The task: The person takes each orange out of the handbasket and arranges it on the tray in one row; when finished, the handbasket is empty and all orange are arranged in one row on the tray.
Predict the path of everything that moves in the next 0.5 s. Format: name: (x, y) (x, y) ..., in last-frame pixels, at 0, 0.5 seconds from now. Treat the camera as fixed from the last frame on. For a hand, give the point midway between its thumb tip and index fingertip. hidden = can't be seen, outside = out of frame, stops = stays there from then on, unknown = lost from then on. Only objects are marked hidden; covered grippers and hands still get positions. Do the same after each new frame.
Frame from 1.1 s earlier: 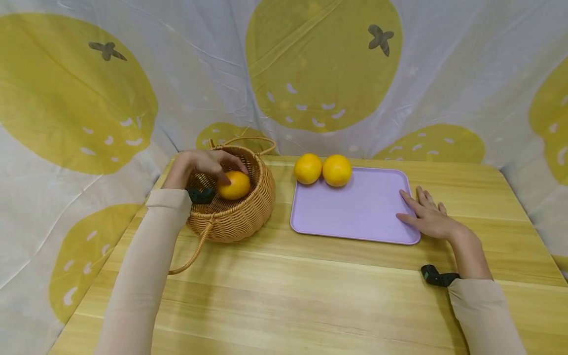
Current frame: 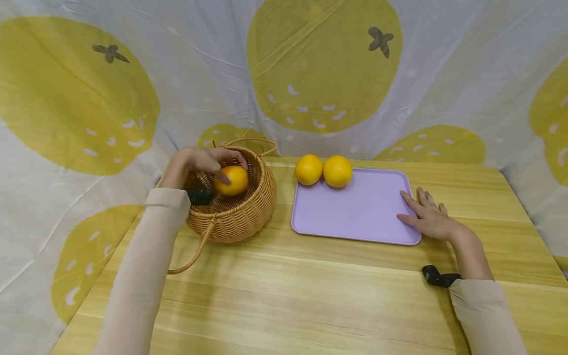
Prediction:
orange: (232, 180) (232, 167)
left hand: (232, 177) (230, 163)

